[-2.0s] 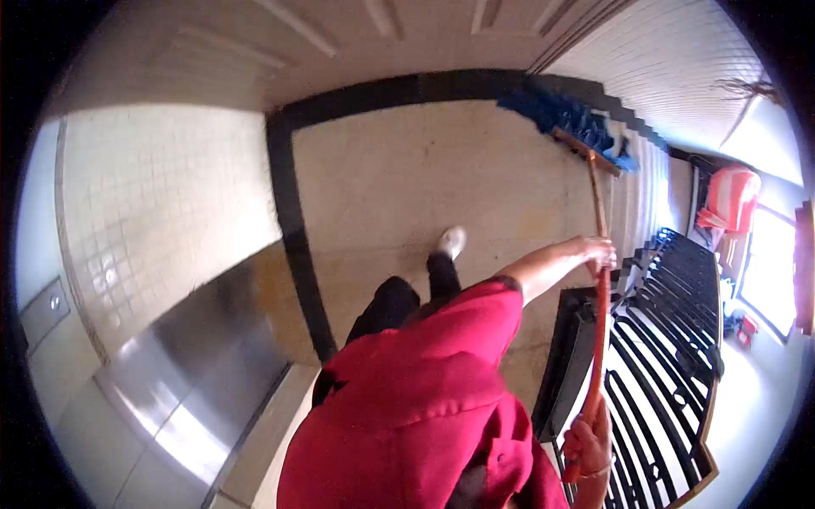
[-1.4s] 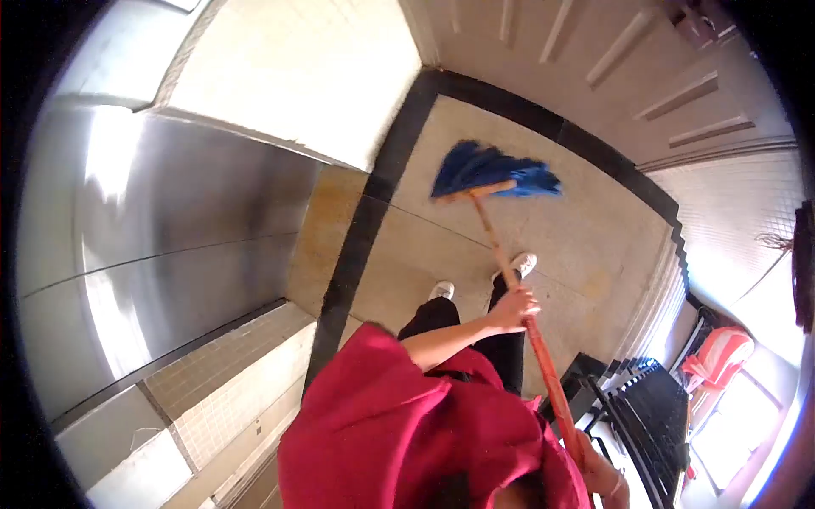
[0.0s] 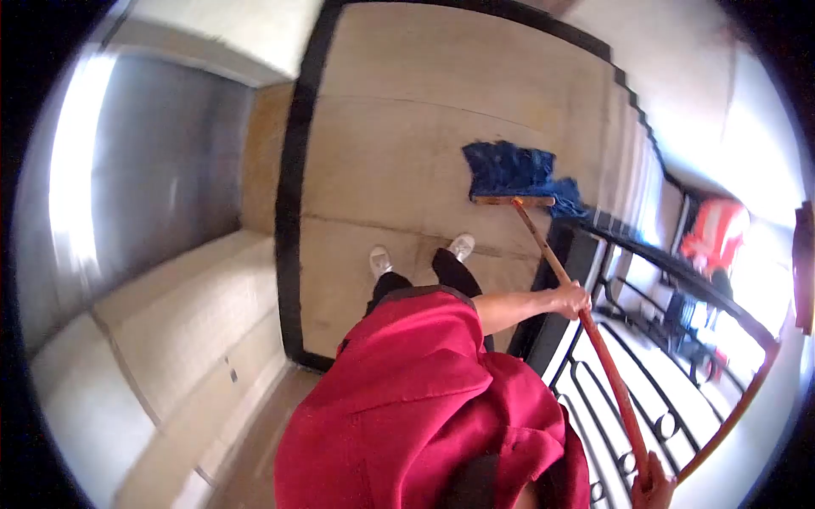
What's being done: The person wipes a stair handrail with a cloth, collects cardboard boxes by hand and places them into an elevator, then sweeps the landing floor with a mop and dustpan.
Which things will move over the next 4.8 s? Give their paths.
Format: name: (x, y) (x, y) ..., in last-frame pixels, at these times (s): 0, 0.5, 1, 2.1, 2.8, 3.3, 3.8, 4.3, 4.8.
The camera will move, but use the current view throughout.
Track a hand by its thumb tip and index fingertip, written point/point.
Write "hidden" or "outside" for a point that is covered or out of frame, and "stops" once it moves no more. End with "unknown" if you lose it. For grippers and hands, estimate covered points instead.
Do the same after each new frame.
blue mop with red wooden handle: (558, 270) (346, 221) (288, 273) (351, 305) (328, 150) (266, 112) (406, 55) (368, 57) (336, 28)
left hand: (575, 316)/(578, 312) (405, 227)/(399, 223) (335, 253)/(331, 252) (387, 276)/(382, 278) (372, 156)/(367, 165) (307, 132)/(300, 132) (430, 75)/(439, 81) (421, 49)/(417, 54) (369, 7)/(364, 12)
right hand: (639, 474)/(648, 453) (522, 349)/(506, 315) (386, 344)/(349, 308) (449, 352)/(398, 337) outside outside (655, 39)/(655, 41) (645, 125)/(641, 118) (617, 83)/(617, 81)

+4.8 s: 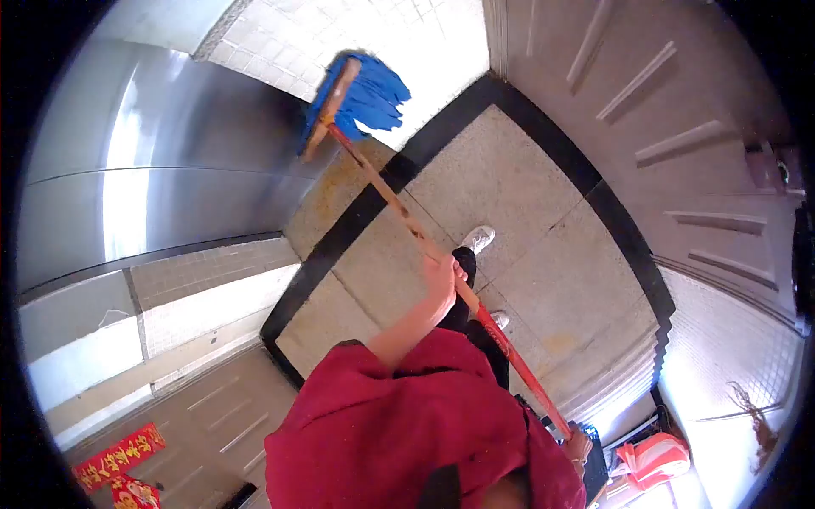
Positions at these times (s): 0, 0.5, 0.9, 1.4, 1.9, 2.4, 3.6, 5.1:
blue mop with red wooden handle: (420, 238) (436, 228) (459, 199) (559, 110) (440, 212) (395, 251) (339, 244) (462, 348)
left hand: (454, 256)/(446, 259) (456, 246)/(453, 250) (498, 240)/(493, 243) (600, 123)/(589, 126) (464, 234)/(461, 220) (423, 277)/(415, 281) (358, 252)/(349, 258) (464, 366)/(460, 366)
right hand: (569, 434)/(571, 432) (550, 434)/(554, 432) (565, 428)/(568, 428) (694, 400)/(697, 393) (595, 401)/(599, 399) (547, 445)/(551, 443) (440, 456)/(442, 452) outside

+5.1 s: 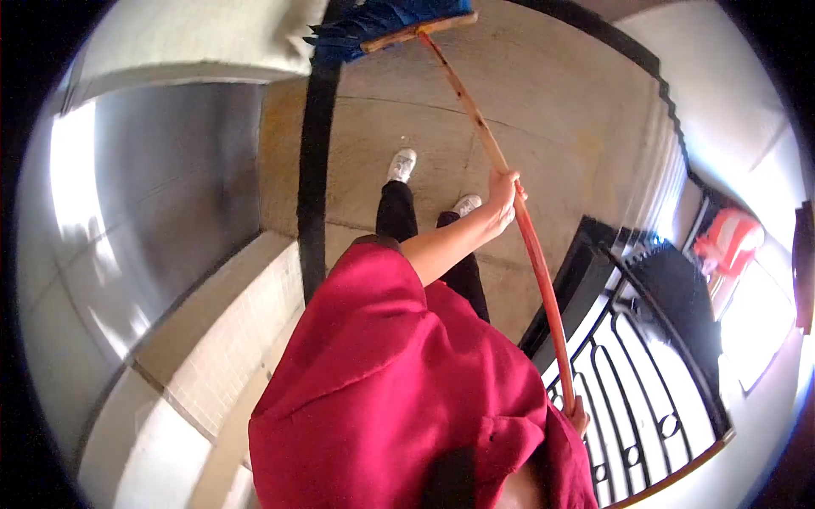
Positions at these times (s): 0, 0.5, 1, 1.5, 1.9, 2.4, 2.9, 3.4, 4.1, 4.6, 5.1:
blue mop with red wooden handle: (497, 155) (589, 201) (691, 123) (757, 131) (747, 217) (660, 334) (619, 273) (629, 81) (498, 30) (548, 220) (524, 227)
left hand: (514, 176)/(510, 180) (549, 167)/(547, 178) (599, 107)/(588, 97) (693, 101)/(690, 92) (695, 196)/(698, 187) (597, 312)/(599, 309) (584, 310)/(585, 309) (621, 125)/(624, 125) (438, 46)/(434, 41) (540, 266)/(543, 263) (345, 162)/(343, 149)
right hand: (568, 407)/(573, 400) (642, 366)/(656, 356) unknown

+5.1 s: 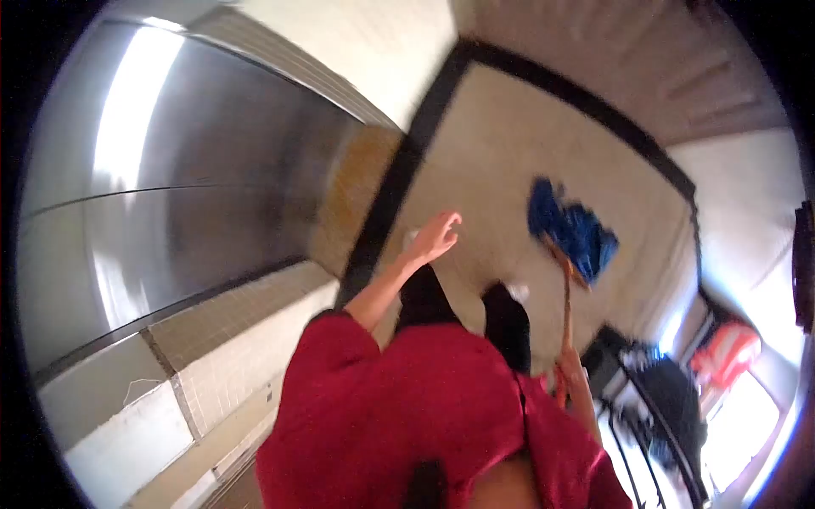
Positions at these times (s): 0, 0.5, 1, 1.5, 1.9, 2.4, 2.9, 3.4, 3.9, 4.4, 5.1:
blue mop with red wooden handle: (568, 324) (492, 287) (478, 281) (482, 283) (498, 271) (463, 243) (354, 204) (320, 182) (311, 176) (302, 178) (299, 174)
red broom with dark handle: hidden hidden hidden hidden hidden hidden hidden (206, 66) (206, 66) (252, 56) (236, 113)
left hand: (455, 235)/(457, 224) (210, 18)/outside outside outside (146, 159)/(142, 151) (173, 176)/(168, 172) (216, 220)/(214, 220) (205, 162)/(203, 159) (208, 72)/(203, 62) (249, 56)/(251, 53) (233, 96)/(230, 96)
right hand: (558, 356)/(560, 353) (483, 326)/(489, 323) (466, 311)/(472, 311) (471, 313)/(479, 309) (498, 304)/(503, 296) (465, 273)/(470, 265) (358, 230)/(369, 213) (319, 197)/(325, 193) (304, 195)/(313, 188) (288, 201)/(299, 188) (284, 196)/(297, 184)

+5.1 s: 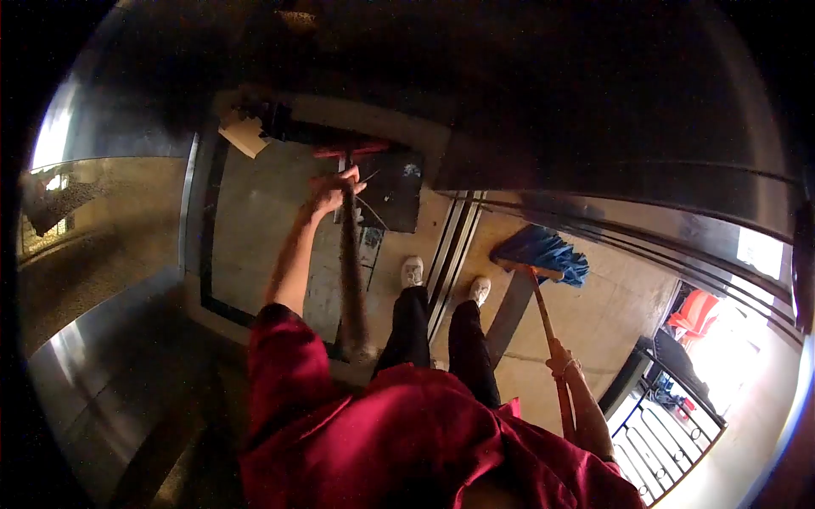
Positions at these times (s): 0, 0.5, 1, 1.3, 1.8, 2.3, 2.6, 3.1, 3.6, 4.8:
blue mop with red wooden handle: (549, 331) (547, 330) (549, 337) (550, 337) (538, 332) (625, 391) (618, 397) (601, 387) (613, 400) (524, 350)
red broom with dark handle: (349, 210) (391, 93) (420, 112) (420, 112) hidden hidden hidden hidden hidden hidden
metal dustpan with wire handle: (386, 195) (386, 195) (386, 195) (380, 204) (446, 266) (542, 333) (568, 316) (563, 302) (542, 291) (371, 294)
left hand: (361, 185)/(348, 183) (408, 97)/(403, 91) (383, 160)/(379, 152) (355, 227)/(341, 224) (397, 298)/(381, 291) (533, 353)/(521, 352) (555, 349)/(548, 345) (577, 333)/(570, 329) (562, 334)/(555, 329) (342, 322)/(334, 320)
right hand: (551, 362)/(553, 343) (547, 364)/(552, 345) (546, 368)/(553, 344) (547, 365)/(553, 342) (531, 351)/(537, 337) (614, 409)/(619, 394) (613, 408)/(616, 398) (596, 405)/(596, 395) (612, 443)/(612, 425) (543, 371)/(538, 367)

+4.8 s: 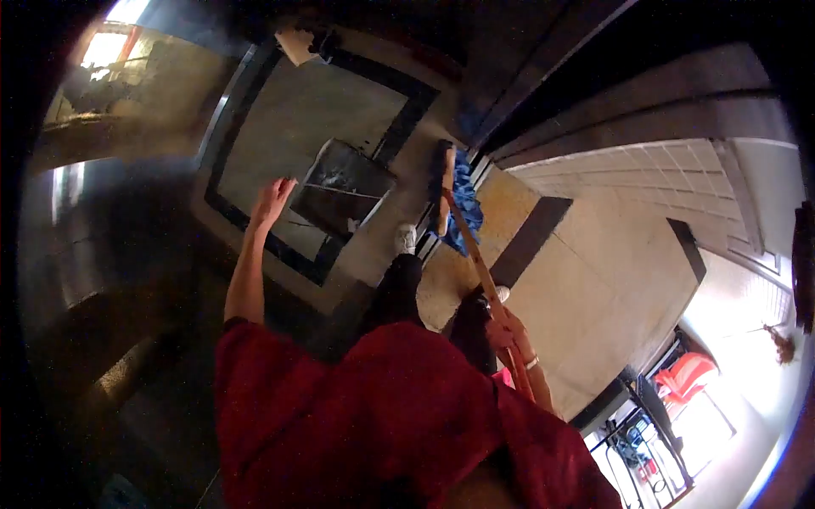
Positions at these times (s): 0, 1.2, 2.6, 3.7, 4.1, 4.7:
blue mop with red wooden handle: (485, 280) (539, 328) (685, 387) (734, 276) (746, 303) (738, 378)
metal dustpan with wire handle: (341, 191) (395, 102) (395, 102) hidden hidden hidden
left hand: (293, 181)/(287, 183) (355, 79)/(358, 65) (643, 360)/(644, 354) (707, 260)/(707, 257) (724, 299)/(724, 296) (719, 367)/(721, 364)
right hand: (504, 315)/(498, 309) (556, 403)/(561, 382) (710, 437)/(714, 433) (755, 315)/(756, 314) (768, 347)/(768, 349) (746, 415)/(745, 417)

